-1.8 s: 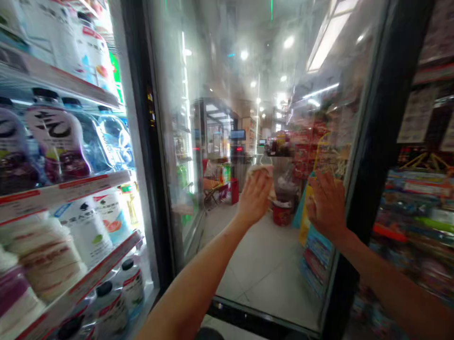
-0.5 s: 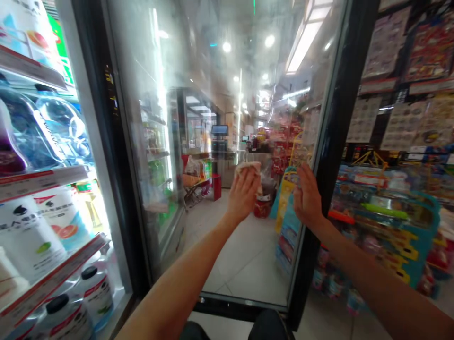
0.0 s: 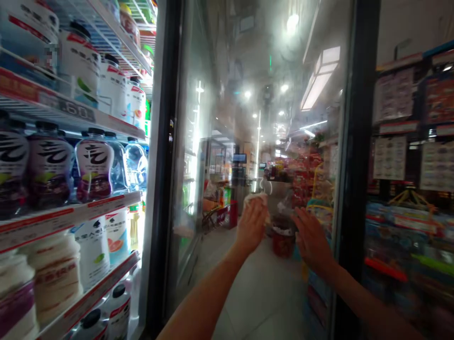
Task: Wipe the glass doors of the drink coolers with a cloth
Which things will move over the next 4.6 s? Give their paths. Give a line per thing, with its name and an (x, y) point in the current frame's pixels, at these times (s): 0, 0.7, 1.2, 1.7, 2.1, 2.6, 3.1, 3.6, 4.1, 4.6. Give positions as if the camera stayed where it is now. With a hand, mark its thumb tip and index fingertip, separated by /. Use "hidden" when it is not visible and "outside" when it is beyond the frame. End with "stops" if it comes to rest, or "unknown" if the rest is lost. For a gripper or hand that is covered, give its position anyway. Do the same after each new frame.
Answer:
crumpled white cloth: (256, 204) (229, 225) (224, 226) (230, 216) (238, 210) (247, 215) (253, 221) (299, 263) (294, 235) (287, 216)
left hand: (261, 223)/(266, 207) (232, 240)/(236, 227) (228, 240)/(230, 226) (233, 232)/(237, 219) (237, 225)/(242, 211) (247, 232)/(254, 218) (241, 243)/(232, 218) (237, 241)/(226, 218) stops
right hand: (299, 233)/(292, 215) (293, 233)/(285, 216) (292, 233)/(284, 215) (293, 234)/(286, 217) (291, 234)/(285, 218) (280, 236)/(272, 218) (252, 230)/(245, 219) (304, 274)/(290, 259) (296, 255)/(286, 242) (281, 236)/(273, 223)

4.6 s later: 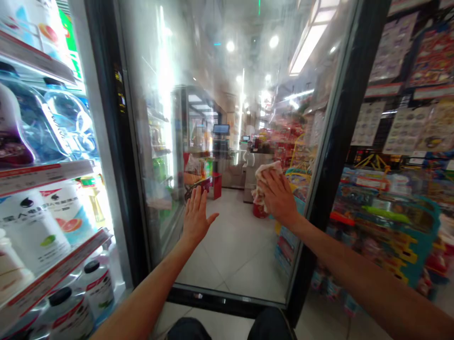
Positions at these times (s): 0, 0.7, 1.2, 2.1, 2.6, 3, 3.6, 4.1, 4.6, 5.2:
crumpled white cloth: (267, 181) (236, 226) (233, 199) (206, 174) (171, 204) (151, 207) (198, 203) (251, 171) (286, 208) (276, 177)
left hand: (217, 211)/(205, 191) (212, 229)/(207, 209) (206, 234)/(201, 215) (187, 228)/(181, 208) (164, 230)/(157, 212) (150, 232)/(138, 215) (177, 223)/(167, 203) (215, 213)/(209, 191) (240, 219)/(240, 196) (232, 216)/(231, 195)
right hand: (261, 200)/(254, 189) (241, 233)/(230, 225) (234, 216)/(225, 207) (205, 199)/(197, 188) (175, 214)/(166, 208) (155, 217)/(147, 212) (201, 214)/(193, 208) (246, 192)/(239, 182) (283, 219)/(276, 208) (270, 197)/(264, 185)

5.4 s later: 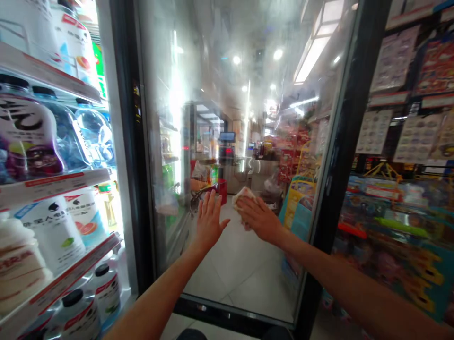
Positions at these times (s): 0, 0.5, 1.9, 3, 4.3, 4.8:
crumpled white cloth: (244, 203) (237, 176) (162, 157) (268, 102) (272, 130) (270, 119)
left hand: (226, 217)/(221, 197) (212, 206)/(205, 185) (157, 190)/(142, 172) (214, 150)/(204, 126) (245, 147)/(238, 125) (239, 151)/(231, 130)
right hand: (248, 212)/(239, 202) (236, 189)/(227, 180) (158, 171)/(151, 162) (258, 120)/(254, 106) (278, 135)/(267, 122) (262, 134)/(256, 120)

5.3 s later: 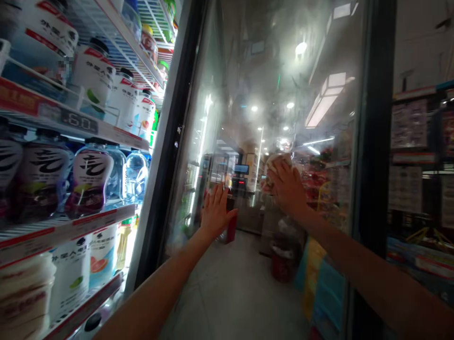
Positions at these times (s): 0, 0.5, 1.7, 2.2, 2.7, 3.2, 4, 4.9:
crumpled white cloth: (277, 170) (256, 188) (240, 187) (209, 206) (178, 243) (250, 207) (263, 182) (276, 199)
left hand: (234, 209)/(227, 189) (219, 217)/(212, 197) (244, 204)/(244, 188) (213, 218)/(208, 203) (192, 251)/(184, 238) (248, 223)/(252, 208) (272, 198)/(271, 182) (290, 219)/(287, 202)
right hand: (269, 191)/(265, 177) (254, 203)/(246, 191) (302, 208)/(307, 192) (305, 210)/(305, 194) (305, 210)/(304, 194) (312, 212)/(319, 193) (332, 218)/(338, 196) (349, 255)/(358, 230)

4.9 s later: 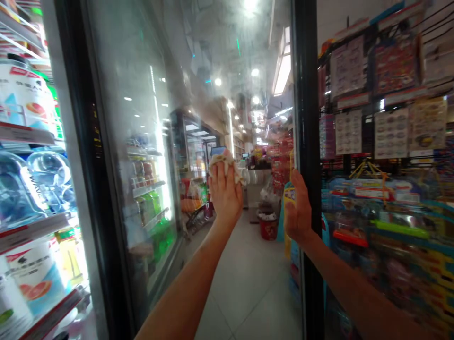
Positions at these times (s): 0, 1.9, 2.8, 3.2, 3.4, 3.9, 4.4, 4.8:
crumpled white cloth: (223, 168) (118, 241) (220, 209) (244, 243) (181, 224) (187, 221) (164, 229) (135, 240)
left hand: (240, 185)/(235, 168) (147, 235)/(125, 227) (228, 230)/(228, 214) (234, 259)/(243, 247) (199, 240)/(191, 226) (201, 240)/(196, 225) (182, 239)/(171, 227) (157, 239)/(145, 228)
right hand: (287, 203)/(292, 178) (238, 238)/(231, 221) (275, 232)/(274, 212) (264, 249)/(259, 229) (261, 253)/(255, 232) (258, 257)/(250, 237) (247, 261)/(238, 242) (226, 258)/(216, 242)

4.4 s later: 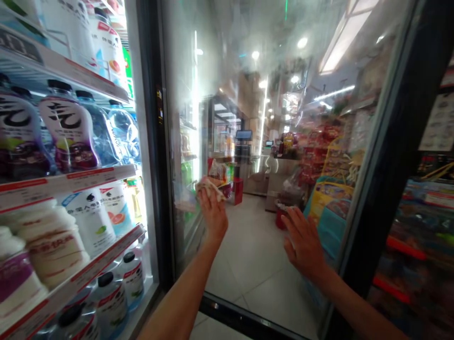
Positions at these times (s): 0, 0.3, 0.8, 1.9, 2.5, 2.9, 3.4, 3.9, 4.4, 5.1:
crumpled white cloth: (209, 191) (185, 195) (173, 202) (280, 183) (259, 138) (295, 144) (336, 124) (304, 118) (279, 114) (215, 86)
left hand: (223, 203)/(216, 190) (202, 199)/(192, 187) (195, 204)/(185, 193) (283, 203)/(290, 189) (277, 157)/(273, 138) (303, 168)/(307, 146) (245, 167)/(232, 146) (231, 170)/(224, 151) (208, 168)/(199, 154) (182, 175)/(174, 163)
right hand: (287, 235)/(281, 216) (266, 228)/(259, 212) (268, 229)/(260, 211) (327, 233)/(333, 211) (325, 203)/(336, 180) (313, 185)/(319, 160) (320, 142)/(326, 123) (288, 137)/(287, 116) (263, 134)/(263, 116) (202, 108)/(200, 92)

